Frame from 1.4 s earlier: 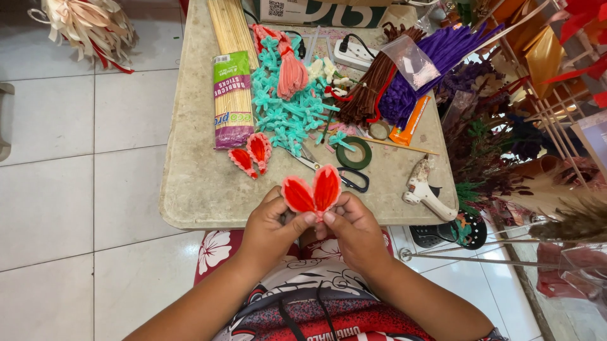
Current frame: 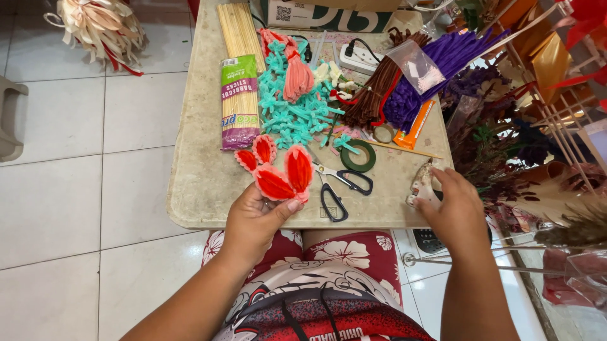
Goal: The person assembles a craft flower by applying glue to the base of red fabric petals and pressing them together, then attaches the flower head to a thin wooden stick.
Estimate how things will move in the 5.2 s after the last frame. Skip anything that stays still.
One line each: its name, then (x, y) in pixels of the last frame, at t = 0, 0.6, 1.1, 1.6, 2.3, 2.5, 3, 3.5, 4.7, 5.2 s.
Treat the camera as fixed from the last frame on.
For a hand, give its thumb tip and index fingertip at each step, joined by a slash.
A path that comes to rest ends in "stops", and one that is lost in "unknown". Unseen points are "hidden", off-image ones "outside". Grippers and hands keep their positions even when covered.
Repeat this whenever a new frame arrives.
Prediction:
joined pair of red and pink petals: (285, 179) (344, 204) (348, 211) (347, 206) (350, 203) (350, 206) (348, 208) (342, 194) (355, 192) (344, 205)
left hand: (295, 201)/(288, 185) (338, 229)/(338, 219) (335, 228)/(333, 224) (336, 225)/(334, 221) (332, 219)/(333, 209) (332, 220)/(333, 211) (331, 219)/(331, 214) (330, 215)/(327, 207) (331, 211)/(324, 200) (335, 223)/(332, 214)
right hand: (418, 202)/(434, 170) (349, 225)/(342, 216) (344, 227)/(342, 220) (346, 223)/(343, 216) (347, 221)/(344, 213) (345, 223)/(341, 215) (342, 223)/(342, 216) (346, 216)/(341, 209) (354, 215)/(358, 199) (343, 227)/(344, 215)

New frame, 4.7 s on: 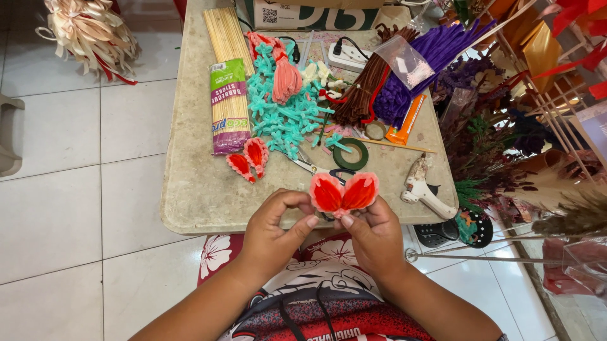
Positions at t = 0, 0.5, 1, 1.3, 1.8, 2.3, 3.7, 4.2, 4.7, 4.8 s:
joined pair of red and pink petals: (343, 194) (331, 208) (322, 209) (327, 212) (324, 209) (295, 193) (291, 194) stops
white hot glue gun: (420, 189) (420, 189) (420, 189) (420, 189) (420, 189) (420, 189) (403, 235) (387, 232) stops
left hand: (319, 215)/(311, 204) (323, 226)/(319, 217) (321, 228)/(318, 216) (319, 229)/(310, 224) (316, 231)/(303, 226) (297, 221)/(291, 190) (294, 224)/(289, 199) (297, 228)/(289, 208) stops
right hand: (344, 217)/(347, 200) (332, 230)/(333, 218) (332, 225)/(331, 223) (329, 225)/(329, 218) (324, 227)/(330, 227) (408, 197)/(409, 194) (379, 255)/(383, 224) (367, 248)/(369, 224) stops

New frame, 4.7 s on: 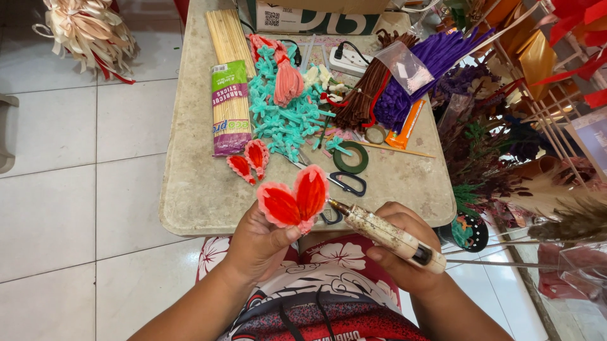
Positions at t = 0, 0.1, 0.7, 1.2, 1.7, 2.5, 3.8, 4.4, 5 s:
joined pair of red and pink petals: (295, 200) (294, 199) (291, 197) (289, 197) (289, 196) (285, 193) (162, 180) (189, 186) (206, 188)
white hot glue gun: (390, 236) (390, 236) (383, 239) (379, 241) (373, 247) (365, 251) (434, 188) (397, 195) (397, 195)
left hand: (300, 232)/(293, 208) (299, 231)/(294, 208) (299, 229)/(291, 210) (298, 228)/(289, 209) (298, 227)/(287, 210) (294, 226)/(287, 199) (187, 212)/(172, 179) (211, 217)/(192, 181) (225, 220)/(206, 186)
right hand: (367, 250)/(371, 231) (368, 250)/(371, 232) (362, 252)/(368, 239) (358, 255)/(364, 243) (353, 258)/(363, 247) (345, 264)/(358, 252) (433, 208)/(443, 182) (366, 193)/(370, 170) (264, 170)/(266, 163)

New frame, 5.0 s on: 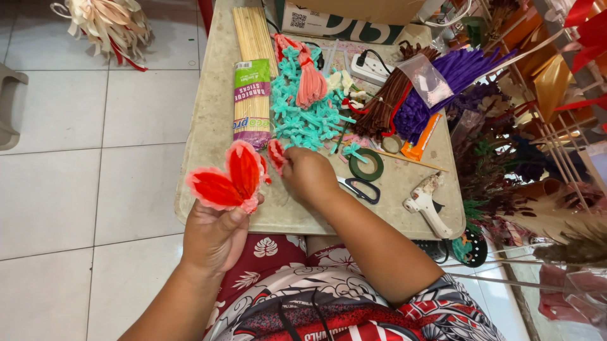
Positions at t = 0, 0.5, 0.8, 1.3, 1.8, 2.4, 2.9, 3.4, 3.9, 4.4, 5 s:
joined pair of red and pink petals: (230, 180) (275, 177) (289, 178) (298, 188) (304, 193) (310, 199) (316, 201) (316, 204) (317, 206) (315, 205) (318, 211)
single red and pink petal: (277, 155) (350, 177) (364, 190) (359, 194) (364, 190) (367, 193) (369, 196) (367, 194) (371, 199) stops
left hand: (246, 213)/(230, 178) (289, 208)/(272, 169) (301, 209)/(285, 175) (308, 216)/(292, 184) (313, 222)/(296, 200) (320, 225)/(303, 209) (323, 227)/(306, 204) (329, 228)/(313, 209) (327, 230)/(311, 210) (329, 231)/(313, 220) (332, 232)/(329, 219)
right hand: (283, 167)/(285, 160) (334, 195)/(339, 185) (341, 208)/(347, 196) (338, 212)/(343, 199) (342, 208)/(346, 196) (345, 212)/(345, 202) (343, 212)/(345, 207) (343, 212)/(342, 205) (348, 219)/(348, 204) stops

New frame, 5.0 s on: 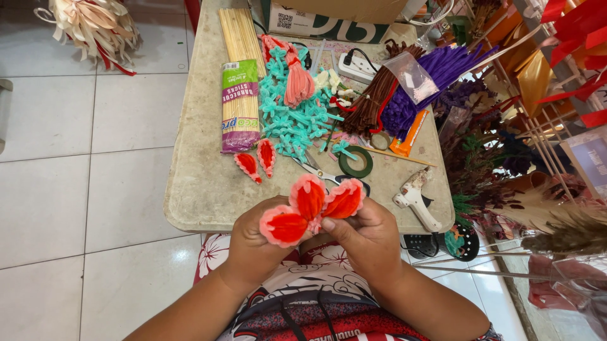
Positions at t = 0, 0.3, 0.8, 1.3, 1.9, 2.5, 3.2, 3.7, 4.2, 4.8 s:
joined pair of red and pink petals: (297, 212) (297, 215) (300, 231) (304, 236) (305, 239) (304, 236) (308, 233) (305, 235) (325, 271) (323, 298)
single red and pink petal: (343, 201) (345, 203) (351, 214) (351, 215) (352, 214) (354, 218) (355, 225) (360, 229) (371, 263) (372, 300)
left hand: (311, 233)/(307, 220) (309, 233)/(306, 218) (320, 244)/(311, 222) (312, 245)/(308, 229) (318, 247)/(311, 232) (320, 248)/(311, 231) (318, 249)/(307, 231) (321, 248)/(316, 228) (316, 244)/(325, 242) (313, 262)/(332, 264)
right hand: (327, 222)/(327, 208) (327, 222)/(329, 212) (338, 229)/(342, 221) (340, 231)/(341, 223) (342, 231)/(347, 225) (335, 233)/(336, 226) (332, 238)/(333, 234) (338, 236)/(342, 227) (341, 257)/(345, 233) (351, 263)/(351, 259)

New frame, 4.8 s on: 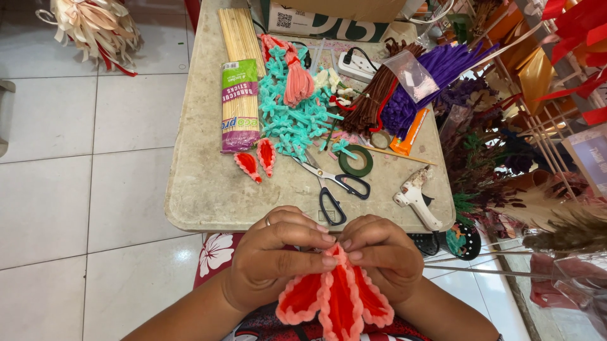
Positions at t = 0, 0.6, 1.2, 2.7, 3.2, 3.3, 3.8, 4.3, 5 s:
joined pair of red and pink petals: (322, 296) (324, 233) (323, 223) (310, 205) (310, 205) (310, 205) (312, 200) (321, 207) (315, 206)
single red and pink petal: (371, 297) (372, 252) (370, 235) (354, 216) (353, 214) (353, 214) (351, 211) (356, 218) (354, 219)
left hand: (312, 260)/(331, 262) (327, 252)/(323, 241) (318, 235)/(321, 234) (320, 230)/(322, 223) (320, 227)/(323, 219) (321, 227)/(324, 219) (318, 227)/(319, 216) (323, 232)/(323, 221) (322, 232)/(323, 223)
right hand: (350, 261)/(350, 258) (336, 251)/(342, 234) (337, 242)/(341, 232) (329, 229)/(333, 218) (339, 228)/(338, 222) (339, 227)/(338, 222) (341, 231)/(355, 200) (356, 218)/(365, 189) (361, 226)/(370, 184)

